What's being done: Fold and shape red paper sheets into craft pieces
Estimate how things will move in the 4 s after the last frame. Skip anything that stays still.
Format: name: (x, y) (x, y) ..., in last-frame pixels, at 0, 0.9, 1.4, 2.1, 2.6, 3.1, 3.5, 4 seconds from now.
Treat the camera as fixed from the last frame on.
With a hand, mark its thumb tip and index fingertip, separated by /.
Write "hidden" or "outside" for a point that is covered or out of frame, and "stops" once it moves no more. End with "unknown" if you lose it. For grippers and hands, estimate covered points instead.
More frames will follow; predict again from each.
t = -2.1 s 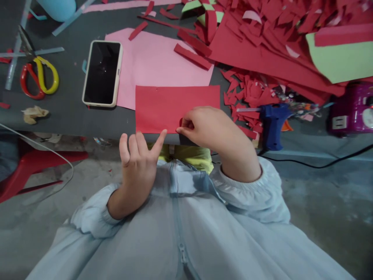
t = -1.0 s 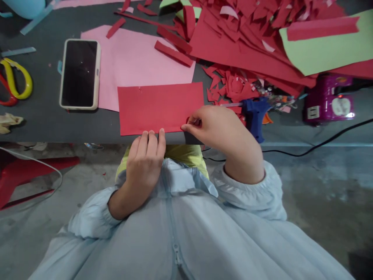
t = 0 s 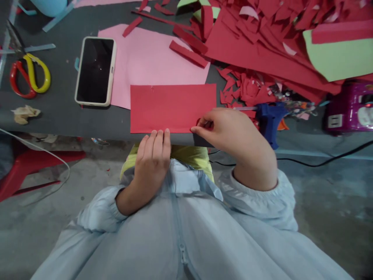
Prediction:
red rectangular paper sheet: (173, 109) (172, 107) (171, 107) (165, 107) (164, 107) (165, 106) stops
left hand: (167, 152)/(167, 131) (175, 150)/(188, 132) (176, 142)/(195, 129) (178, 147)/(180, 129) (179, 146)/(185, 130) (180, 148)/(190, 131) (183, 143)/(200, 129) (184, 144)/(208, 129)
right hand: (195, 127)/(198, 132) (205, 124)/(208, 131) (203, 125)/(207, 130) (195, 127)/(200, 132) (203, 128)/(208, 133) (204, 127)/(209, 134) (215, 128)/(219, 129) (220, 143)/(217, 147)

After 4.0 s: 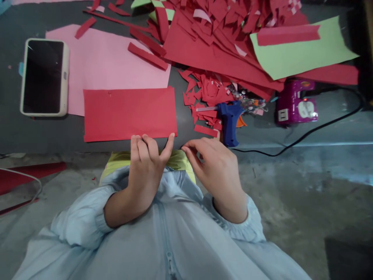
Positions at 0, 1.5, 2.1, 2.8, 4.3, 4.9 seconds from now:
left hand: (154, 151)/(174, 135) (128, 162)/(130, 142) (127, 159)/(123, 140) (127, 159)/(125, 140) (150, 156)/(159, 140) (150, 156)/(156, 137)
right hand: (185, 148)/(184, 152) (157, 134)/(164, 140) (158, 132)/(163, 138) (157, 135)/(163, 137) (169, 133)/(174, 137) (164, 131)/(168, 136)

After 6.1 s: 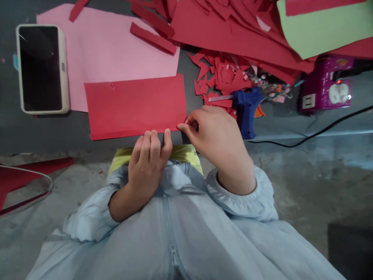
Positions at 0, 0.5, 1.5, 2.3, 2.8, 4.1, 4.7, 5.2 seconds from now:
left hand: (161, 148)/(169, 133) (157, 148)/(181, 130) (164, 149)/(177, 131) (137, 156)/(143, 134) (119, 159)/(126, 136) (97, 166)/(97, 145) (170, 155)/(177, 134) (141, 152)/(143, 133)
right hand: (182, 123)/(186, 129) (201, 125)/(203, 130) (194, 137)/(181, 127) (193, 144)/(182, 130) stops

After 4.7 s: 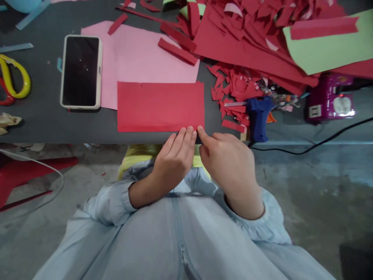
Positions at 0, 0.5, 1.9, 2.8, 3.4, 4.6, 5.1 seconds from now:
left hand: (189, 151)/(196, 133) (162, 147)/(163, 130) (134, 147)/(137, 131) (131, 148)/(137, 130) (130, 148)/(137, 129) (135, 147)/(136, 127) (183, 149)/(193, 131)
right hand: (206, 143)/(199, 130) (208, 144)/(200, 130) (163, 145)/(153, 130) (197, 147)/(188, 131) (191, 148)/(180, 130) (200, 123)/(203, 127) (200, 121)/(203, 126)

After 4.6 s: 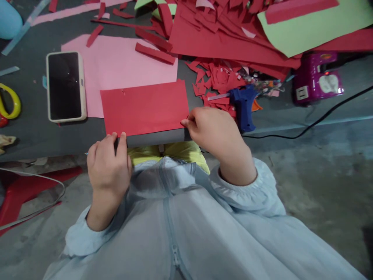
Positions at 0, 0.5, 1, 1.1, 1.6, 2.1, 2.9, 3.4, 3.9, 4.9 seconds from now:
left hand: (125, 153)/(124, 133) (172, 149)/(179, 131) (175, 146)/(179, 129) (180, 146)/(184, 129) (181, 148)/(185, 128) (160, 153)/(162, 132) (124, 159)/(121, 140) (117, 157)/(112, 141) (184, 146)/(185, 128) (167, 147)/(169, 130)
right hand: (186, 121)/(190, 125) (186, 119)/(191, 124) (201, 137)/(189, 125) (201, 139)/(189, 125) (204, 140)/(189, 126) (204, 141)/(190, 126) (205, 142)/(191, 128) (204, 142)/(192, 129) (202, 140)/(190, 127) (199, 142)/(191, 127)

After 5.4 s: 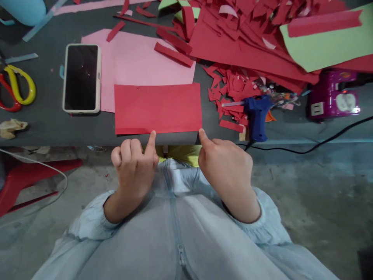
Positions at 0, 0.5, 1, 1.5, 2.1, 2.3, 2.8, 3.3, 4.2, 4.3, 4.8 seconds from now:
left hand: (150, 151)/(154, 133) (140, 153)/(143, 135) (135, 154)/(137, 135) (119, 154)/(117, 136) (117, 152)/(116, 138) (121, 151)/(118, 135) (151, 135)/(150, 123) (154, 135)/(154, 124) (172, 164)/(176, 161) (170, 163)/(175, 159) (142, 141)/(139, 128)
right hand: (209, 149)/(202, 132) (208, 149)/(201, 133) (208, 148)/(200, 133) (207, 148)/(201, 133) (208, 149)/(201, 133) (208, 148)/(201, 133) (210, 147)/(200, 131) (212, 143)/(200, 130) (212, 144)/(201, 132) (213, 143)/(201, 132) (211, 140)/(201, 132)

